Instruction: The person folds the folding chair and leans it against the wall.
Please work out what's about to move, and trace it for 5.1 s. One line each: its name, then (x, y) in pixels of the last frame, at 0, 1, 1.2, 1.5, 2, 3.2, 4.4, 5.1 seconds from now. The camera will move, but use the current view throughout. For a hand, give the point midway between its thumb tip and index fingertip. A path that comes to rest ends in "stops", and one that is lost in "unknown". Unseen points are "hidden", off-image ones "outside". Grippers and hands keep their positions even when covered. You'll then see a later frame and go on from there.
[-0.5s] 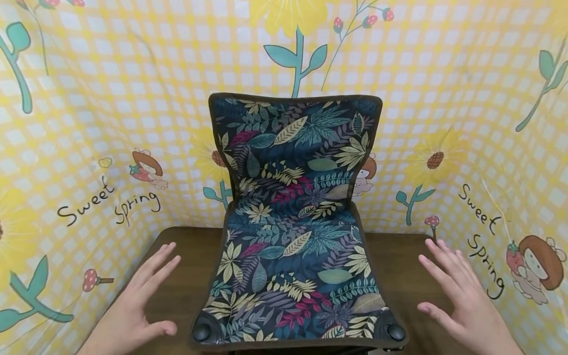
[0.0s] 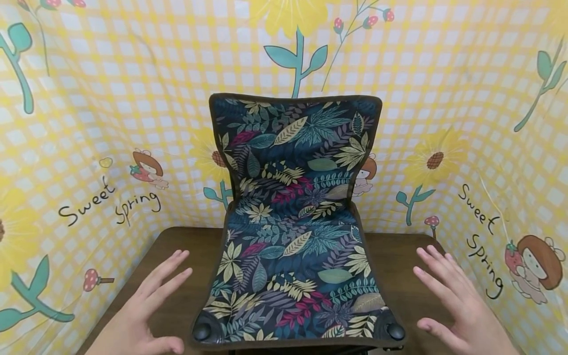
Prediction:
left hand: (181, 306) (198, 322) (203, 323) (208, 327) (214, 332) (213, 344) (210, 345) (209, 344)
right hand: (405, 292) (389, 321) (385, 324) (379, 328) (370, 334) (366, 346) (370, 346) (372, 350)

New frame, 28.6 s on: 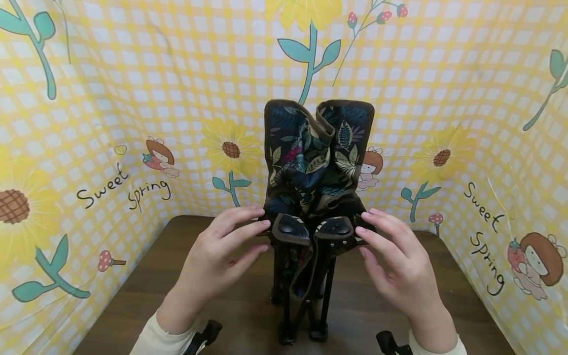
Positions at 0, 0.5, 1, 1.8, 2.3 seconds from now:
left hand: (261, 235) (249, 238) (245, 246) (244, 251) (250, 257)
right hand: (349, 237) (361, 238) (365, 240) (366, 243) (359, 250)

